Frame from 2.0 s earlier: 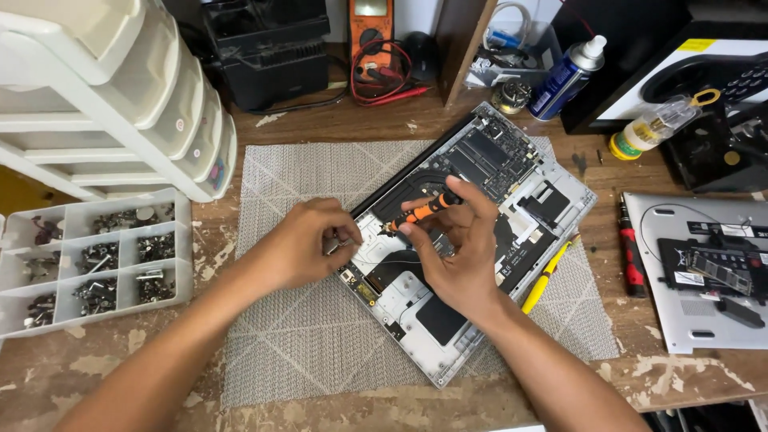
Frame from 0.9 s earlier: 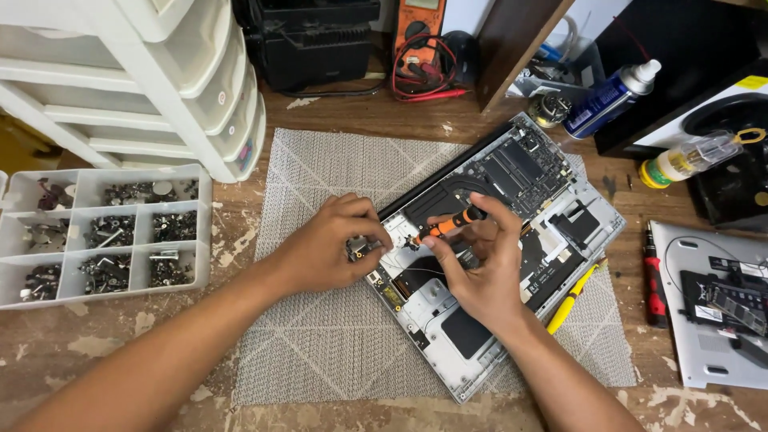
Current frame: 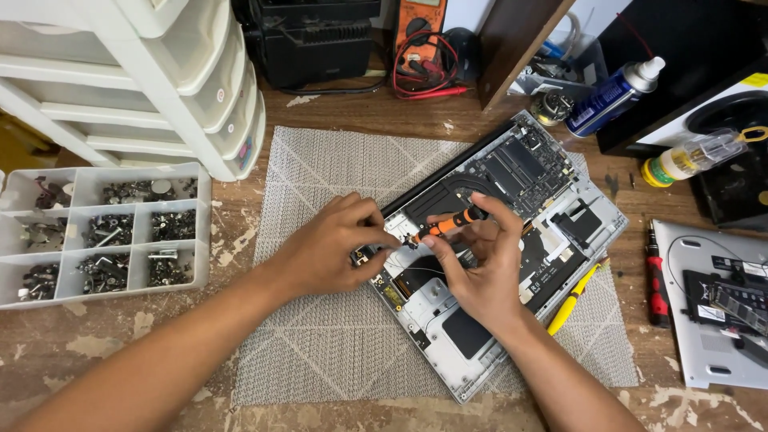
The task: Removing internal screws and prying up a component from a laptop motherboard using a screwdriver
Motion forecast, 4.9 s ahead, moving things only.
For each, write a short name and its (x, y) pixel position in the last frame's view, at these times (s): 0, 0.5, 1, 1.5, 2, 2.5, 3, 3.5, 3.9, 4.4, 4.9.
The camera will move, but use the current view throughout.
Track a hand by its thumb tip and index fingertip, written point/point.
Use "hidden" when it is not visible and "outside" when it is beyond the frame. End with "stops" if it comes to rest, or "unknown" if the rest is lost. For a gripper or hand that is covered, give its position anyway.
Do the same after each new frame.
orange and black screwdriver: (449, 224) (452, 223) (463, 216) (455, 220) (453, 219) (453, 219) (460, 215) stops
left hand: (386, 254)/(394, 250) (384, 256)/(388, 252) (387, 255)/(386, 256) (384, 249)/(395, 240) (383, 249)/(395, 239) (384, 246)/(390, 240) (384, 247)/(385, 244) (388, 246)/(395, 233) (392, 244)/(396, 233) (392, 234)/(395, 230) (387, 232)/(394, 227)
right hand: (427, 241)/(476, 194) (432, 238)/(481, 191) (441, 231)/(497, 187) (433, 232)/(483, 193) (433, 233)/(484, 193) (434, 232)/(483, 194) (442, 229)/(494, 192) (439, 230)/(492, 189) (445, 225)/(504, 184) (447, 225)/(506, 185) (446, 231)/(500, 191)

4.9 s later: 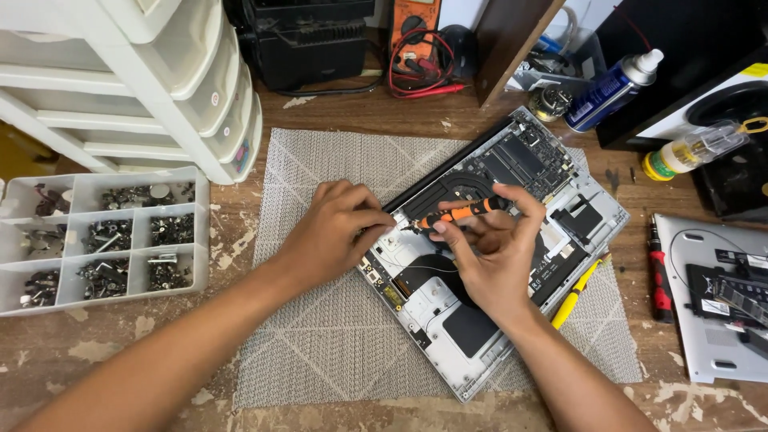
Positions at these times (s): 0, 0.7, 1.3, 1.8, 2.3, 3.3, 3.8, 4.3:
left hand: (385, 232)/(392, 227) (380, 233)/(392, 230) (381, 245)/(384, 249) (382, 248)/(389, 248) stops

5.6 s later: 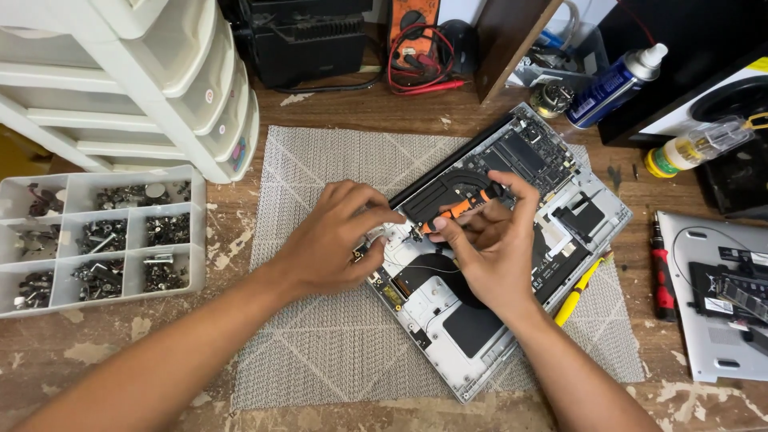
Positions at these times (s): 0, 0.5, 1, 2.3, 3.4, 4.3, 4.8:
orange and black screwdriver: (461, 209) (463, 208) (465, 207) (462, 210) (474, 213) (488, 214) (486, 217)
left hand: (380, 240)/(399, 227) (390, 248)/(395, 241) (386, 228)/(393, 224) (383, 227)/(386, 225) (381, 237)/(390, 234) (378, 245)/(387, 247) (376, 247)/(388, 250)
right hand: (439, 226)/(490, 176) (443, 222)/(495, 175) (451, 221)/(505, 174) (444, 228)/(497, 177) (465, 219)/(507, 180) (474, 214)/(486, 180) (471, 216)/(481, 181)

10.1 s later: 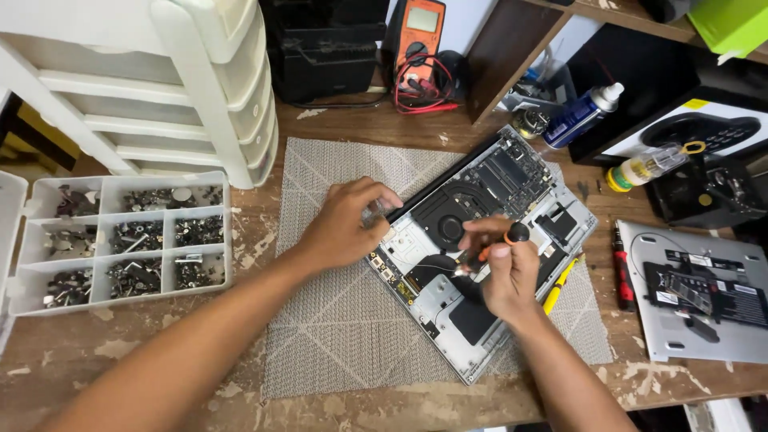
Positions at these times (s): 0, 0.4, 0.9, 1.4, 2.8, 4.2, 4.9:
orange and black screwdriver: (492, 250) (478, 254) (472, 248) (474, 231) (448, 256) (435, 256) (438, 251)
opened silver laptop with exposed motherboard: (480, 248) (480, 248) (480, 248) (486, 257) (496, 256) stops
left hand: (377, 221)/(398, 205) (384, 259)/(390, 260) (369, 213)/(392, 207) (386, 243)/(414, 240) (400, 258)/(411, 252) (395, 253)/(404, 251) (398, 254)/(406, 257)
right hand: (504, 242)/(467, 226) (471, 243)/(452, 246) (452, 252)/(447, 246) (464, 242)/(449, 229) (419, 256)/(440, 255) (428, 268)/(437, 219) (429, 267)/(444, 228)

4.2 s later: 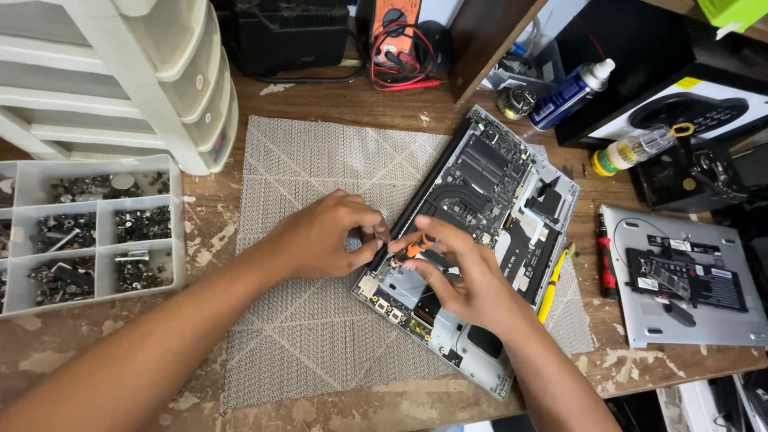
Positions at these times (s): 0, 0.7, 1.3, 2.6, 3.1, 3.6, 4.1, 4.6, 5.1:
right hand: (404, 261)/(412, 208) (406, 260)/(421, 218) (407, 267)/(426, 214) (410, 256)/(428, 207) (409, 261)/(430, 220) (405, 263)/(434, 219) (403, 263)/(436, 215) (408, 264)/(430, 211) (407, 258)/(430, 207)

